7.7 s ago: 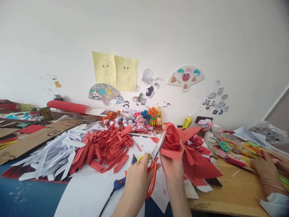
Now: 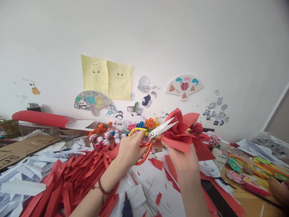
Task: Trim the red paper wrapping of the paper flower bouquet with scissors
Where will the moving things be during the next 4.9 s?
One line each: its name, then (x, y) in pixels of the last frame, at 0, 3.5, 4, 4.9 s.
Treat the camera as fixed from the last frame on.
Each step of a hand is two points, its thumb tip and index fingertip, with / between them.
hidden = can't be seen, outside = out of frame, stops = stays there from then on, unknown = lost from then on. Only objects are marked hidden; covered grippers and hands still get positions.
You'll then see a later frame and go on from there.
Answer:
scissors with yellow and orange handles: (151, 135) (156, 145) (157, 142) (157, 142)
red-wrapped paper flower bouquet: (185, 133) (214, 140) (215, 139) (211, 138)
left hand: (148, 140)/(144, 139) (161, 150)/(152, 154) (161, 149)/(154, 150) (161, 150)/(151, 151)
right hand: (177, 130)/(180, 128) (202, 131)/(189, 121) (201, 129)/(190, 119) (195, 128)/(185, 119)

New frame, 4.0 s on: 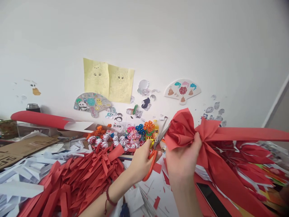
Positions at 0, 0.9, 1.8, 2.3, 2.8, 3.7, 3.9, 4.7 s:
scissors with yellow and orange handles: (156, 144) (155, 144) (155, 145) (151, 140) (133, 128) (137, 155) stops
red-wrapped paper flower bouquet: (210, 142) (207, 141) (207, 141) (205, 140) (199, 124) (176, 120) (173, 120) (168, 121)
left hand: (159, 152)/(153, 153) (160, 152)/(150, 153) (160, 152)/(148, 156) (156, 145)/(149, 149) (143, 132)/(138, 135) (133, 166)/(123, 161) (134, 165)/(122, 161) (136, 163)/(123, 160)
right hand: (197, 132)/(187, 122) (192, 132)/(183, 122) (192, 131)/(186, 123) (193, 130)/(186, 123) (178, 125)/(174, 121) (168, 130)/(165, 130) (166, 131)/(163, 132) (161, 133)/(159, 133)

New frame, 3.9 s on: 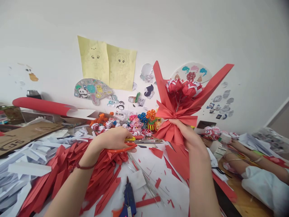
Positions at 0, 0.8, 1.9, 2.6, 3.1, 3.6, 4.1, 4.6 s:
scissors with yellow and orange handles: (139, 142) (137, 142) (139, 142) (138, 143) (137, 146) (145, 136) (148, 122) (155, 126)
red-wrapped paper flower bouquet: (179, 107) (174, 108) (173, 108) (173, 108) (179, 107) (202, 110) (197, 120) (196, 123)
left hand: (136, 151)/(125, 147) (139, 149)/(126, 146) (137, 148)/(126, 146) (134, 150)/(123, 145) (133, 151)/(126, 149) (140, 153)/(140, 135) (144, 127)/(141, 119) (151, 133)/(147, 127)
right hand: (170, 119)/(167, 119) (165, 121)/(163, 121) (164, 120)/(163, 122) (164, 122)/(163, 120) (169, 118)/(169, 117) (190, 110)/(182, 110) (189, 115)/(184, 108) (164, 131)/(181, 115)

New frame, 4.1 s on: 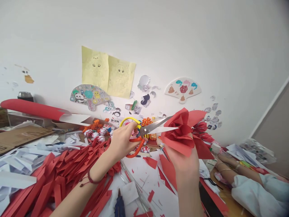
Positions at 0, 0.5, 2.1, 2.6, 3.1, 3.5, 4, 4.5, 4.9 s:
scissors with yellow and orange handles: (144, 131) (150, 135) (147, 128) (147, 133) (145, 132) (143, 131) (143, 132) (142, 132) (141, 132)
red-wrapped paper flower bouquet: (188, 131) (187, 134) (189, 133) (185, 132) (182, 130) (181, 130) (184, 130) stops
left hand: (140, 136)/(138, 128) (146, 142)/(143, 136) (144, 140)/(140, 137) (142, 138)/(140, 131) (139, 136)/(136, 132) (137, 135)/(134, 130) (136, 136)/(133, 131) (132, 133)/(130, 133) (131, 133)/(129, 134)
right hand: (181, 126)/(177, 119) (159, 140)/(174, 126) (167, 136)/(180, 126) (184, 126)/(180, 123) (181, 125)/(179, 124) (182, 125)/(183, 123) (181, 126)/(179, 125) (181, 127)/(177, 126) (181, 127)/(177, 126)

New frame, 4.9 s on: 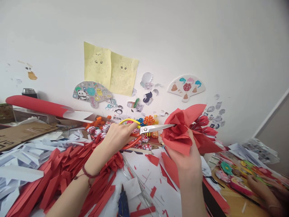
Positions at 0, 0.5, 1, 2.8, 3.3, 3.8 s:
scissors with yellow and orange handles: (144, 130) (144, 127) (147, 132) (141, 125) (127, 114) (131, 115)
red-wrapped paper flower bouquet: (190, 129) (196, 127) (188, 125) (196, 123) (193, 116) (185, 115)
left hand: (134, 131)/(132, 131) (140, 132)/(136, 125) (140, 132)/(137, 128) (136, 131)/(135, 124) (133, 118)/(128, 119) (136, 120)/(131, 121)
right hand: (186, 125)/(181, 124) (171, 136)/(187, 123) (187, 125)/(185, 124) (191, 122)/(186, 123) (179, 123)/(179, 122) (174, 126)/(175, 125)

